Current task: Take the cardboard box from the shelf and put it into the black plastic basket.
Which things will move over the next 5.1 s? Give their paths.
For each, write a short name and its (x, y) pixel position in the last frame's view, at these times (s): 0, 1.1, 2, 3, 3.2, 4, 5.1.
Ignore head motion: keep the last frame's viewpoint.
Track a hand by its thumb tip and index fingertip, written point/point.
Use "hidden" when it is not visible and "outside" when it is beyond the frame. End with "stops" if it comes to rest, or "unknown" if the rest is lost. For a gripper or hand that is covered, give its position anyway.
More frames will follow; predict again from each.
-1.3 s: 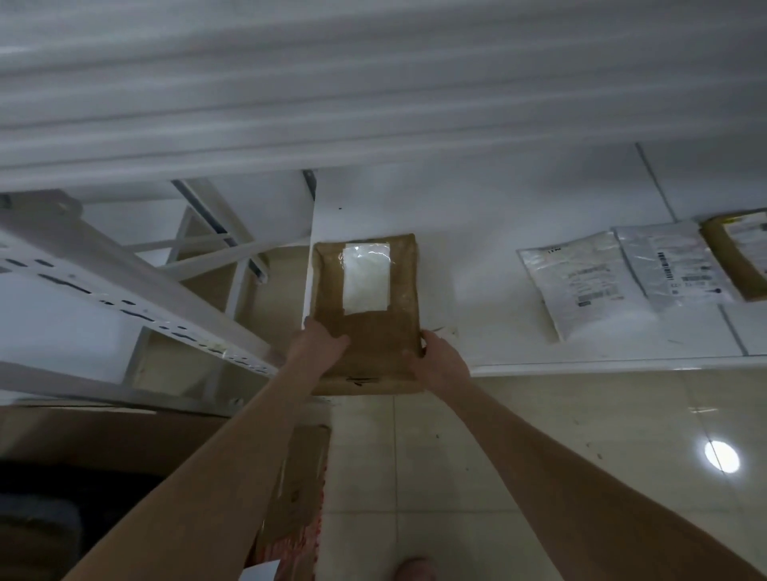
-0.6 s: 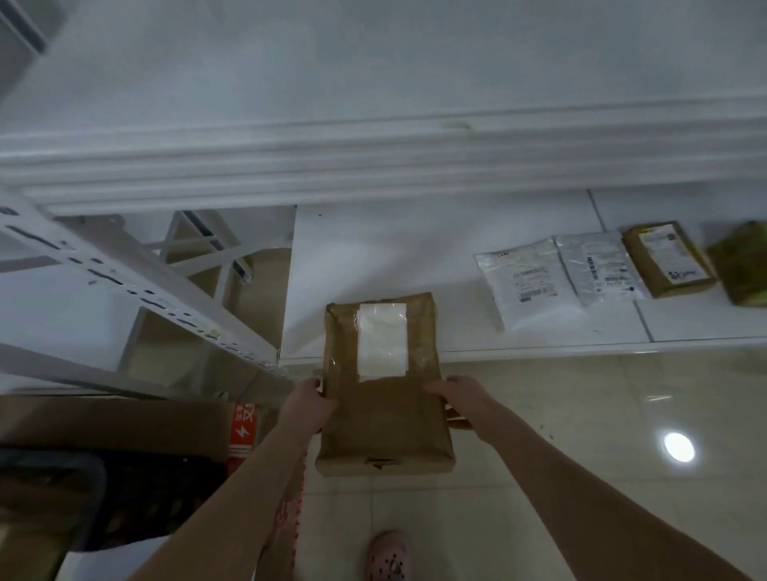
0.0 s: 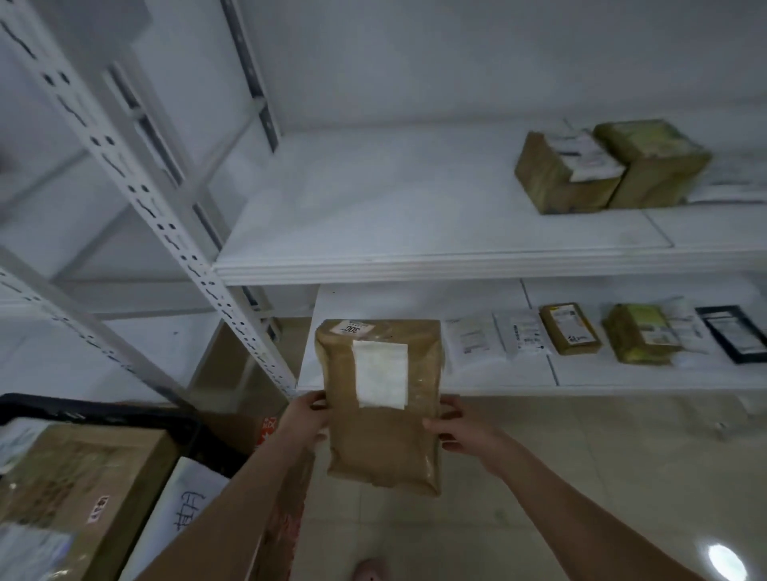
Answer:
flat brown cardboard box: (381, 404) (385, 458) (394, 392) (333, 428) (307, 456) outside outside
left hand: (331, 411)/(332, 396) (312, 475)/(323, 423) (335, 441)/(333, 435) (236, 469)/(238, 447) (203, 512)/(204, 483) outside outside
right hand: (418, 423)/(431, 402) (442, 468)/(454, 460) (411, 451)/(414, 454) (428, 441)/(443, 403) (405, 452)/(420, 417) outside/(188, 550) outside

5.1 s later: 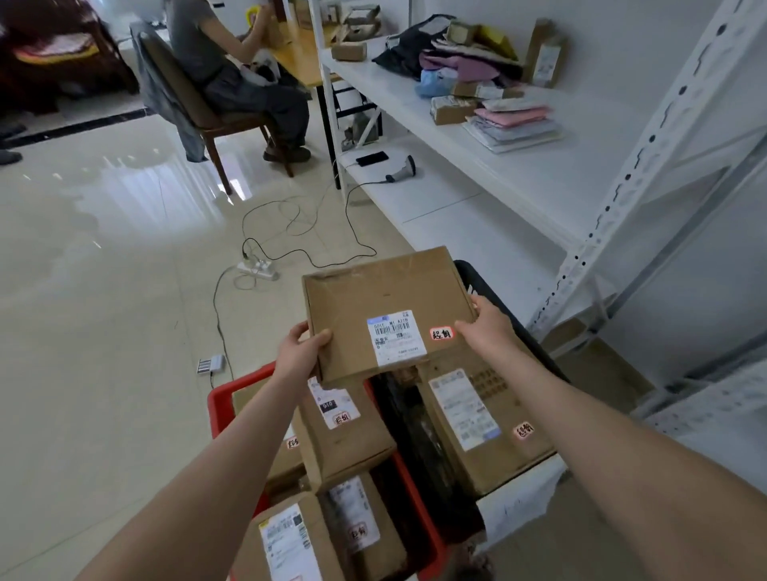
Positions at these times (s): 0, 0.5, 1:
flat brown cardboard box: (387, 314) (434, 295) (449, 301)
left hand: (329, 332)/(312, 323) (395, 303)/(379, 300) (443, 331)/(434, 312)
right hand: (456, 320)/(465, 292) (468, 309)/(472, 288) (468, 322)/(460, 313)

